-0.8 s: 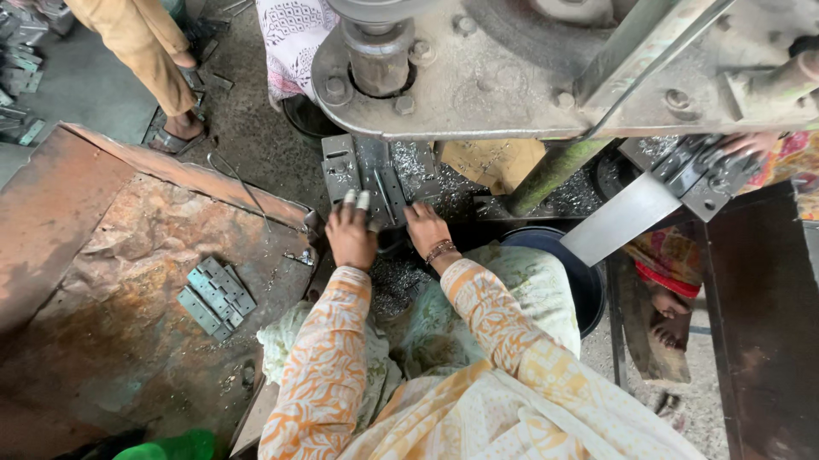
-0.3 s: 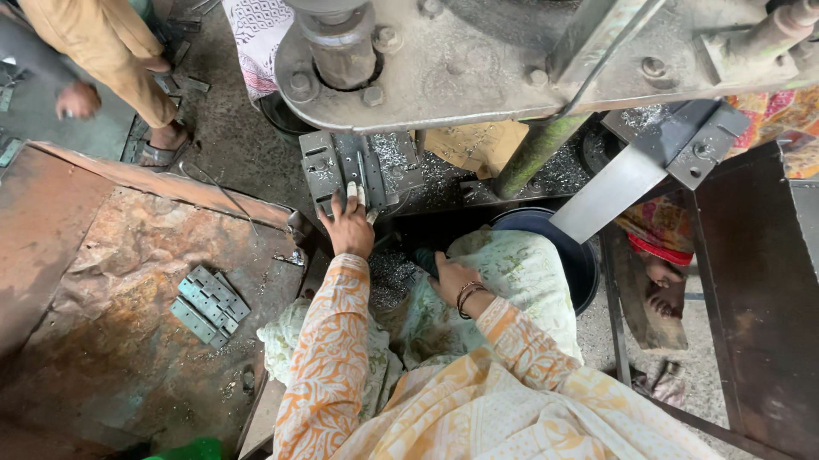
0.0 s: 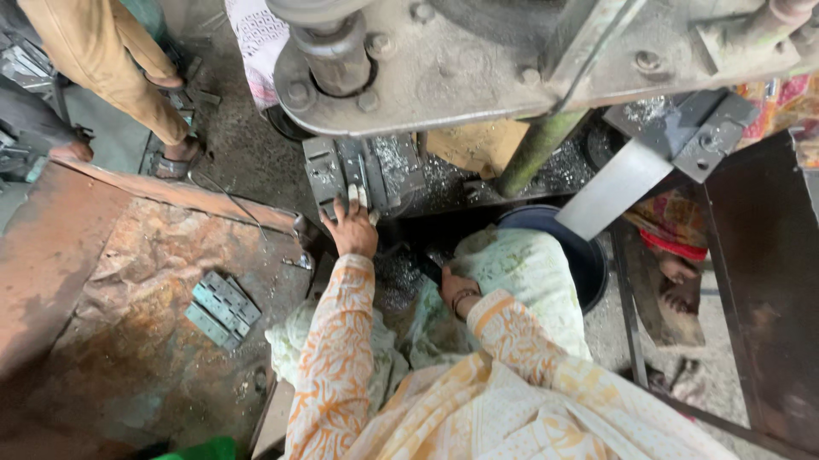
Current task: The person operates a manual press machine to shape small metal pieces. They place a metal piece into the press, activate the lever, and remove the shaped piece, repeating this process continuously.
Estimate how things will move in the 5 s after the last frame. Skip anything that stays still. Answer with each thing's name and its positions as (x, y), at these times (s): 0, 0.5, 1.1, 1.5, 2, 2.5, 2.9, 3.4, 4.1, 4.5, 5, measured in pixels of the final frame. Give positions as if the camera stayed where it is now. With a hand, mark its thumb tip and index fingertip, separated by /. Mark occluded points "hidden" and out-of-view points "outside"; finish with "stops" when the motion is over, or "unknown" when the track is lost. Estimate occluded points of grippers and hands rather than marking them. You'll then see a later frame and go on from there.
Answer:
steel butt hinge: (362, 172) (357, 162) (358, 159) (352, 147) (353, 145) (339, 147) stops
crank lever with dark wrapped grip: (430, 264) (429, 261) (425, 256) (422, 256) (426, 265) (434, 268) (418, 263) (420, 266) (415, 268) (411, 268) (420, 266)
steel butt hinge: hidden hidden hidden hidden hidden hidden hidden (190, 330) (198, 352) (183, 362) (310, 220)
bluish steel hinge: hidden hidden hidden hidden hidden hidden hidden (201, 314) (218, 349) (216, 357) (216, 357)
left hand: (367, 213)/(359, 201) (360, 199)/(354, 193) (366, 201)/(358, 196) (357, 197)/(353, 187) (360, 184)/(350, 172) (287, 245)/(272, 234) (216, 342)/(193, 348) (205, 340)/(177, 345) (197, 364)/(176, 356) (196, 357)/(166, 351) (294, 254)/(278, 233)
right hand: (438, 285)/(446, 273) (436, 284)/(443, 268) (436, 278)/(443, 261) (440, 288)/(444, 277) (437, 290)/(446, 273) (441, 288)/(448, 268) (439, 282)/(436, 265) (442, 286)/(439, 270) (431, 287)/(428, 266) (424, 287)/(422, 264) (430, 283)/(431, 258)

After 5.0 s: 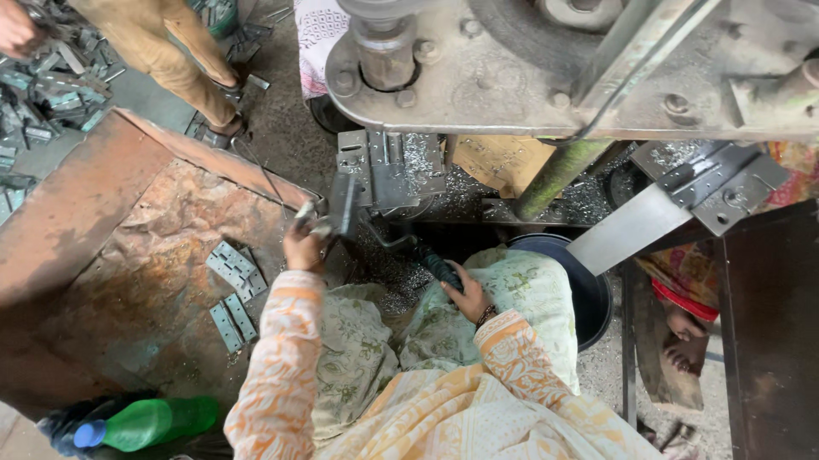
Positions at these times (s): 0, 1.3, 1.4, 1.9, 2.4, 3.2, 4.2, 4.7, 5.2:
crank lever with dark wrapped grip: (436, 266) (432, 270) (437, 265) (437, 267) (436, 272) (433, 272) (434, 267) (424, 249) (432, 258)
steel butt hinge: (343, 204) (387, 163) (390, 163) (388, 157) (392, 158) (388, 154) (388, 181) (401, 198) (392, 177)
left hand: (322, 233)/(311, 211) (390, 202)/(381, 200) (389, 200)/(381, 198) (390, 197)/(380, 189) (392, 193)/(385, 183) (382, 182)/(379, 172) (379, 214)/(380, 203) (372, 200)/(373, 192) (381, 212)/(374, 183)
right hand: (444, 284)/(449, 261) (442, 292)/(451, 285) (442, 291)/(452, 276) (444, 293)/(455, 283) (444, 288)/(453, 282) (444, 294)/(456, 291) (438, 287)/(451, 273) (429, 219)/(439, 203) (410, 213)/(405, 196)

